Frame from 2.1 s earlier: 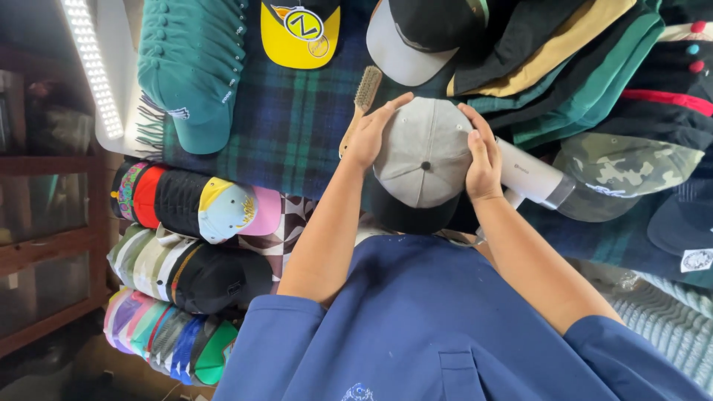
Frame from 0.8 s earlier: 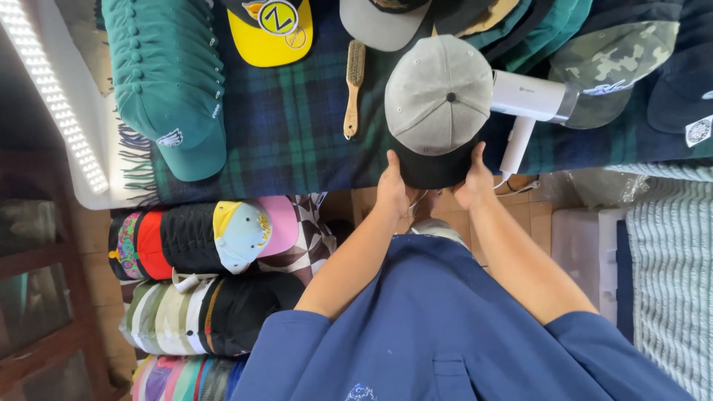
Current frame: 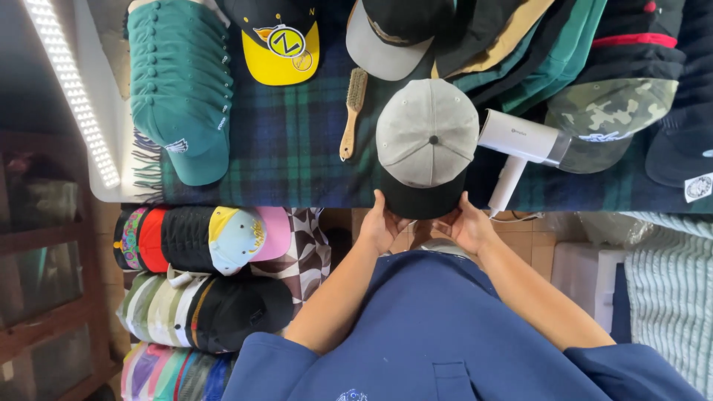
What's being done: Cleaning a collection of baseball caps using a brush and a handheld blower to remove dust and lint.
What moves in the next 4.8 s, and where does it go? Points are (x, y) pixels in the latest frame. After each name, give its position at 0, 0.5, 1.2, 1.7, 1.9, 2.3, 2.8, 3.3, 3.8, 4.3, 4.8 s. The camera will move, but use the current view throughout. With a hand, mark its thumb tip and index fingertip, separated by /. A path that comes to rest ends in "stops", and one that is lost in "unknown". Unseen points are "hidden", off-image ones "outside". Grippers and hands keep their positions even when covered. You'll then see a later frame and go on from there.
grey baseball cap with black brim: (427, 147) (431, 147) (438, 138) (409, 138) (411, 140) (412, 143) (414, 151) (419, 143) (414, 134) (405, 130) (400, 141)
left hand: (375, 189)/(397, 193) (384, 165)/(394, 167) (385, 160)/(393, 162) (344, 148)/(345, 144) (360, 140)/(359, 116) (363, 128)/(362, 105) (395, 102)/(392, 90) (435, 74)/(438, 78) (366, 96)/(384, 86) (348, 116)/(359, 109) (346, 156)/(360, 159)
right hand: (467, 188)/(447, 198) (477, 158)/(462, 160) (487, 141)/(478, 156) (478, 135)/(475, 130) (459, 133)/(451, 109) (476, 116)/(460, 96) (443, 108)/(444, 91) (402, 141)/(444, 93) (458, 102)/(446, 80) (463, 101)/(444, 96) (441, 153)/(432, 150)

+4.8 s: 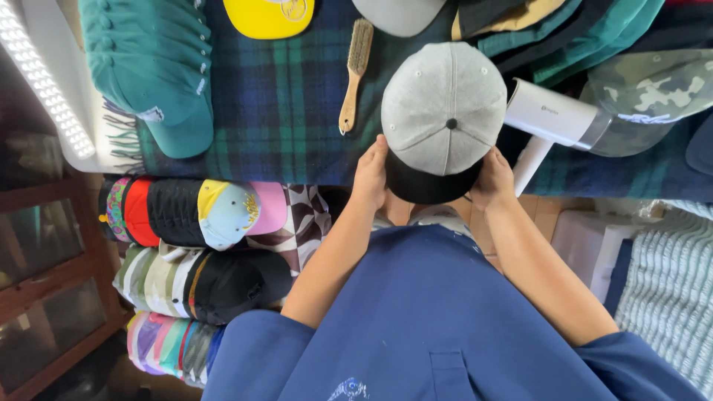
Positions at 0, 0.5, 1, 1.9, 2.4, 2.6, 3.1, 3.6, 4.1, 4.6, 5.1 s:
grey baseball cap with black brim: (441, 123) (452, 114) (467, 124) (452, 97) stops
white handheld blower: (553, 120) (553, 120) (553, 120) (575, 152) (562, 161) (555, 168) (477, 195) (402, 179) (388, 167) (463, 197) (550, 179)
left hand: (380, 137)/(393, 140) (393, 148)/(401, 151) (404, 181)/(419, 190) (405, 199)/(418, 188) (414, 195)/(426, 186) (411, 188)/(426, 180) (395, 153)/(417, 155) (389, 152)/(411, 159) (375, 149)/(401, 160) (380, 144)/(397, 158) (377, 145)/(389, 158)
right hand: (488, 140)/(475, 135) (495, 158)/(470, 155) (494, 188)/(484, 197) (549, 203)/(568, 183) (539, 210)/(559, 189) (534, 216)/(554, 201) (464, 232)/(487, 223) (406, 222)/(417, 187) (396, 218)/(403, 174) (424, 223)/(451, 208) (503, 209)/(512, 204)

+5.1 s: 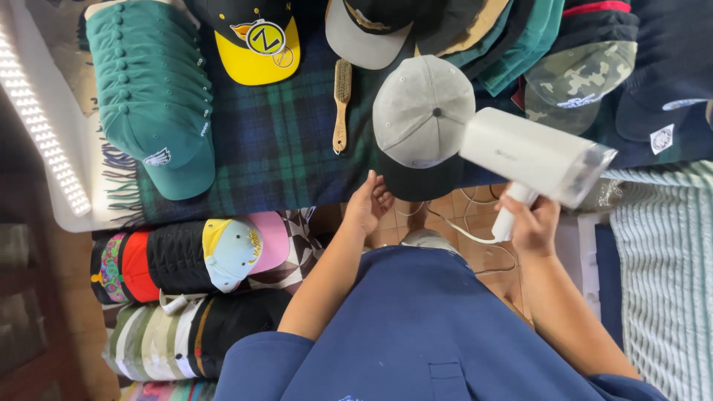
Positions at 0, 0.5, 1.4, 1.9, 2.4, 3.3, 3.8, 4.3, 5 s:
grey baseball cap with black brim: (422, 125) (426, 139) (451, 122) (436, 125) (432, 126) (430, 126) (429, 123) (423, 123) (429, 115)
white handheld blower: (533, 160) (517, 125) (519, 112) stops
left hand: (372, 170)/(384, 178) (384, 179)/(396, 179) (432, 93)/(413, 69) (411, 67)/(416, 61) (391, 164)/(401, 169) (398, 173)/(405, 177) (385, 155)/(387, 152) (366, 132)/(365, 105) (387, 100)/(386, 75)
right hand: (504, 196)/(510, 189) (523, 144)/(524, 153) (501, 80)/(481, 57) (485, 58)/(456, 59) (477, 142)/(469, 144) (470, 155)/(464, 156) (493, 119)/(486, 121) (472, 96)/(451, 72) (471, 76)/(447, 53)

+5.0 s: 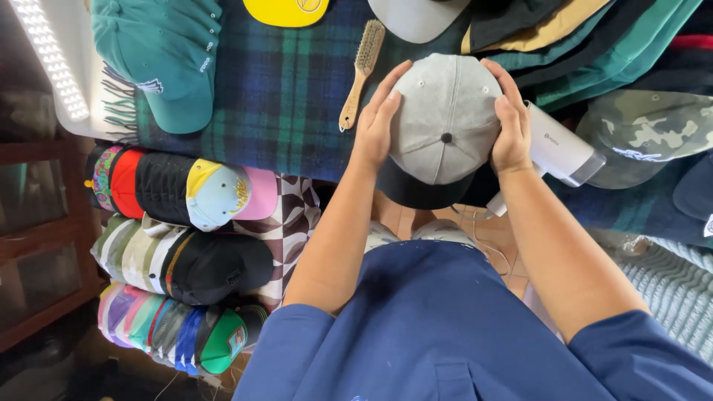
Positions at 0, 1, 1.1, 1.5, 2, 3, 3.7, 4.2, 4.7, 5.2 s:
grey baseball cap with black brim: (441, 129) (434, 128) (434, 130) (428, 131) (433, 132) (451, 165) (452, 170) (448, 161) (464, 171) (415, 196)
left hand: (397, 98)/(408, 68) (391, 70)/(419, 56) (385, 76)/(415, 59) (367, 94)/(390, 70) (369, 99)/(393, 74) (389, 167)/(390, 155) (396, 143)/(399, 138) (378, 139)/(384, 128) (357, 155)/(356, 125) (322, 185)/(342, 176)
right hand: (499, 105)/(484, 67) (504, 101)/(481, 75) (502, 104)/(480, 77) (500, 104)/(474, 73) (468, 127)/(488, 101) (496, 195)/(497, 186) (516, 151)/(511, 148) (525, 147)/(513, 140) (570, 150)/(554, 114) (500, 185)/(493, 165)

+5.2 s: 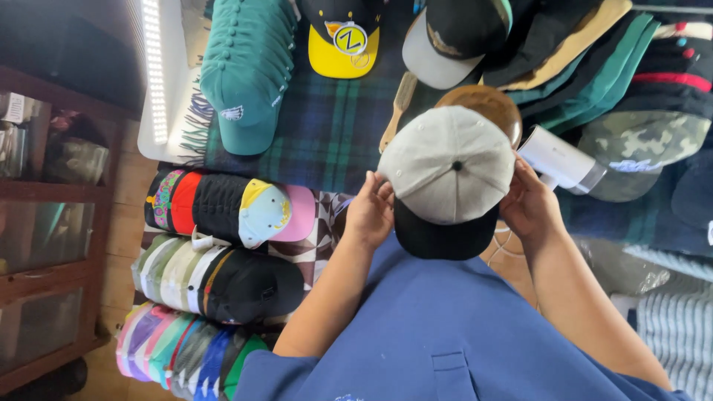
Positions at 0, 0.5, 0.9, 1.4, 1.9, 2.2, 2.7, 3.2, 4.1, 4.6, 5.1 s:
grey baseball cap with black brim: (448, 179) (453, 192) (461, 210) (602, 252) (661, 336) (665, 352) (630, 348) (642, 338) (571, 299) (580, 305) (568, 269)
left hand: (368, 174)/(383, 168) (382, 219)/(387, 178) (392, 214)/(392, 189) (558, 331)/(557, 302) (538, 288)/(561, 313) (537, 300)/(560, 327) (488, 298)/(522, 325) (479, 286)/(513, 311) (486, 274)/(525, 271) (505, 293)/(494, 284) (476, 280)/(483, 268)
right hand: (520, 162)/(512, 149) (537, 199)/(529, 180) (549, 215)/(542, 187) (671, 292)/(669, 268) outside outside/(612, 389) outside outside (595, 312)/(610, 299) (615, 283)/(615, 281) outside

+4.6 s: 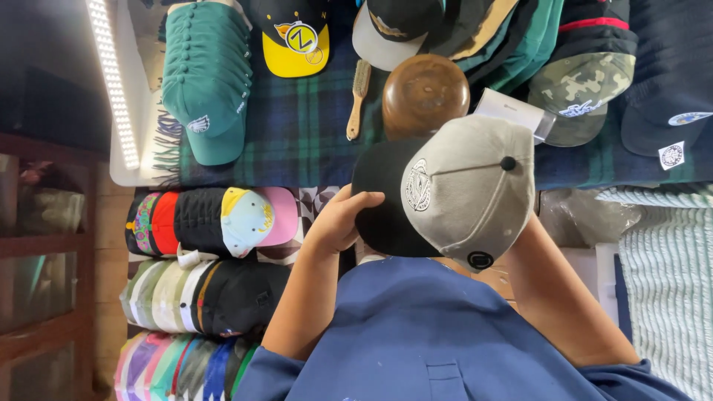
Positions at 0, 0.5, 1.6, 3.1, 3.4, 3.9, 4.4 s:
grey baseball cap with black brim: (448, 189) (424, 159) (419, 155) (421, 154) (423, 151) (416, 153) (411, 159)
left hand: (384, 195)/(378, 193) (354, 190)/(362, 180) (396, 205)/(392, 201) (400, 152)/(370, 135) (398, 136)/(373, 118) (362, 115)/(373, 99) (361, 116)/(380, 101)
right hand: (473, 164)/(474, 163) (548, 150)/(530, 136) (484, 131)/(460, 130) (456, 106)/(439, 87) (455, 99)/(437, 85) (456, 95)/(431, 89) (455, 101)/(432, 94)

